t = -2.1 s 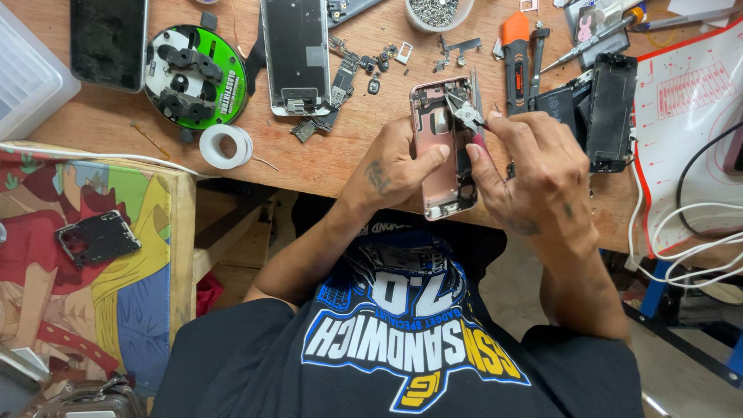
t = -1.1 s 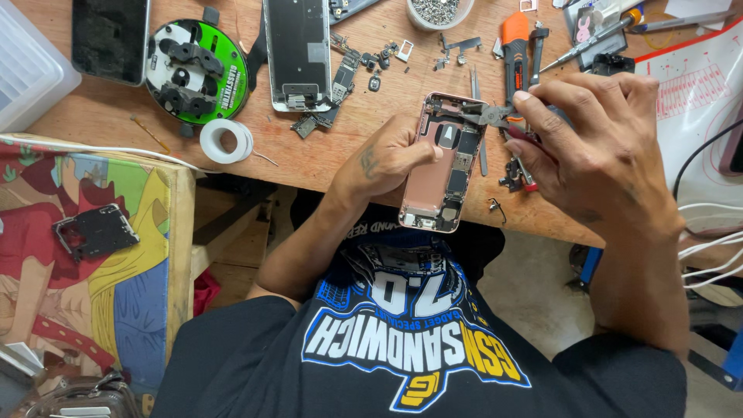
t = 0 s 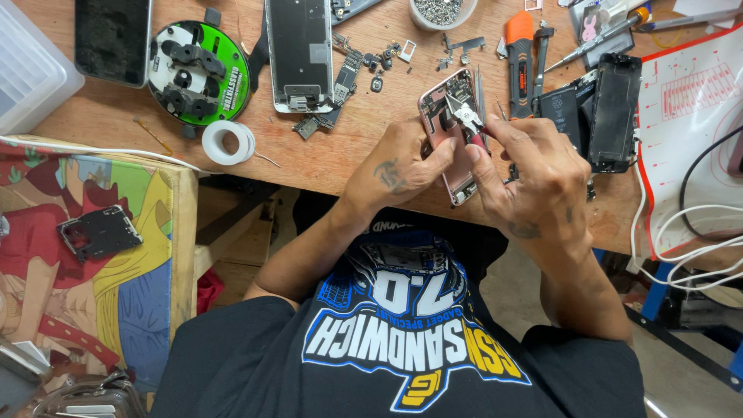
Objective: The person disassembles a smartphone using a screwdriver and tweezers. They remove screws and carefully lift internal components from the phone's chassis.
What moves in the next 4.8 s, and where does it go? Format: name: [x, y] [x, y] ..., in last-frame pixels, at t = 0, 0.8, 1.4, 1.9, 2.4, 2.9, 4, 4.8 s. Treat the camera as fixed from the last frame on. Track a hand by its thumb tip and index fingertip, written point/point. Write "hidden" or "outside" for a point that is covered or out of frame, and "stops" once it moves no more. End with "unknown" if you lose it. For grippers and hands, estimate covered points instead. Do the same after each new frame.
rose gold phone chassis: [454, 137] [453, 135] [448, 149] [446, 164] [450, 151] [447, 157] stops
red-handled cutting pliers: [475, 130] [477, 124] [485, 130] [508, 132] [543, 102] hidden hidden hidden
phone logic board: [462, 95] [461, 92] [467, 142] [465, 155] [470, 137] [465, 144] hidden [465, 157]
left hand: [451, 143]/[458, 142] [450, 142]/[455, 143] [445, 144]/[455, 137] [436, 150]/[438, 163] [442, 143]/[429, 161] [436, 147]/[449, 144] [445, 149]/[448, 146] [443, 149]/[445, 156]
right hand: [476, 146]/[491, 120] [477, 142]/[494, 119] [484, 144]/[502, 114] [508, 147]/[514, 112] [543, 128]/[557, 92] [472, 140]/[479, 114] [458, 107]/[473, 104] [469, 112]/[475, 103]

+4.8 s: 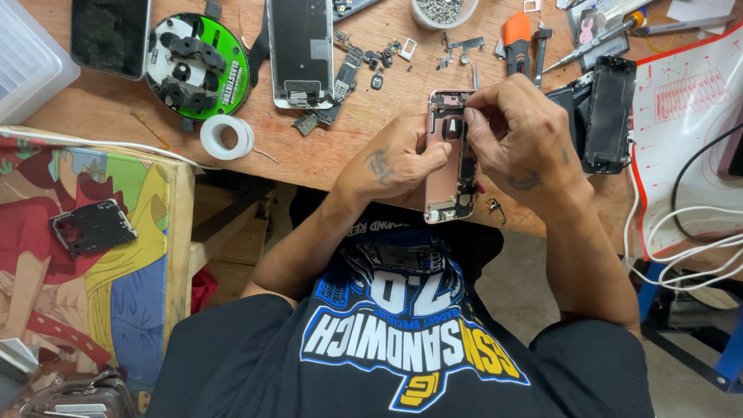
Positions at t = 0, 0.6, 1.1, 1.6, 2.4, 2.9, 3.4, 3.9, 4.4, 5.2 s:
rose gold phone chassis: [449, 157] [452, 157] [452, 155] [451, 149] [454, 141] [453, 135] [439, 130] [444, 143] stops
phone logic board: [467, 157] [468, 159] [468, 162] [469, 135] [471, 116] [469, 108] [457, 116] [461, 165] [463, 164] [470, 132]
left hand: [446, 149]/[447, 156] [451, 151]/[447, 149] [446, 147]/[439, 156] [442, 140]/[465, 130] [449, 137]/[454, 135] [451, 131]/[454, 132] [449, 131]/[453, 110] [450, 142]/[457, 114] [451, 149]/[463, 118] [458, 147]/[470, 119]
right hand: [472, 112]/[478, 103] [462, 106]/[478, 108] [476, 109]/[483, 99] [482, 130]/[499, 118] [466, 150]/[481, 124] [467, 142]/[483, 119] [475, 142]/[474, 115] [442, 107]/[453, 100] [451, 105]/[454, 93] [481, 97]/[492, 89]

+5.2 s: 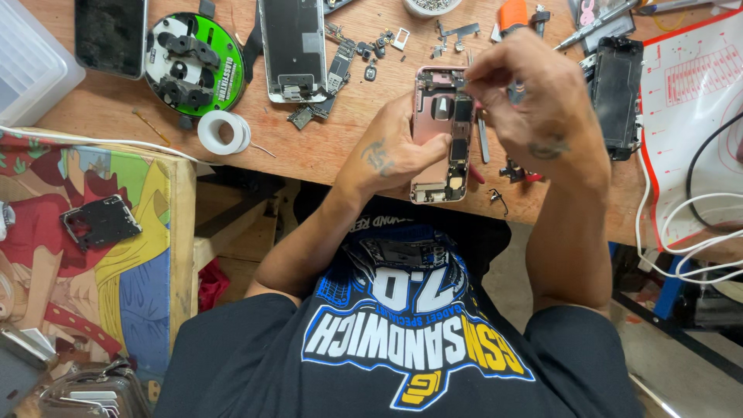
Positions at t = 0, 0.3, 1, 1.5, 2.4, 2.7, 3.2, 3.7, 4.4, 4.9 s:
rose gold phone chassis: [441, 135] [432, 117] [426, 109] [426, 111] [424, 97] [423, 97] [423, 98] [420, 98] [424, 105] [426, 107]
phone logic board: [462, 123] [452, 103] [445, 94] [444, 95] [435, 89] [441, 85] [448, 81] [449, 78] [460, 79] [471, 72]
left hand: [450, 139]/[462, 110] [441, 123]/[442, 93] [438, 123]/[437, 87] [440, 126]/[440, 99] [436, 111]/[433, 95] [438, 110]/[435, 93] [441, 109]/[437, 90] [436, 107]/[432, 90] [440, 110]/[439, 83] [440, 111]/[436, 83]
right hand: [471, 86]/[482, 78] [472, 129]/[477, 104] [466, 127]/[460, 89] [469, 122]/[463, 94] [444, 131]/[463, 109] [445, 133]/[467, 113] [452, 120]/[463, 89] [464, 112]/[465, 92] [487, 103]/[485, 92] [505, 98]/[504, 78]

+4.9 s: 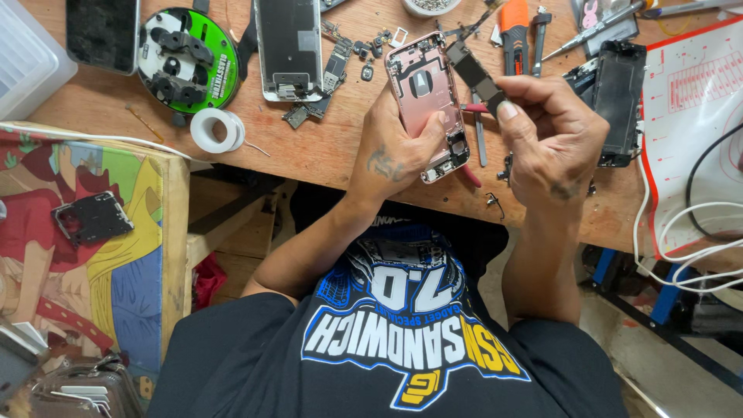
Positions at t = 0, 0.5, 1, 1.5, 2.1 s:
phone logic board: [475, 73] [488, 66] [463, 81] [464, 85] [473, 81]
left hand: [442, 113]/[439, 84] [449, 126]/[390, 38] [444, 110]/[445, 109] [448, 109]/[448, 115] [447, 106]/[447, 116]
right hand: [509, 101]/[509, 80] [513, 98]/[516, 79] [491, 109]/[489, 89] [500, 112]/[496, 88] [510, 110]/[507, 88]

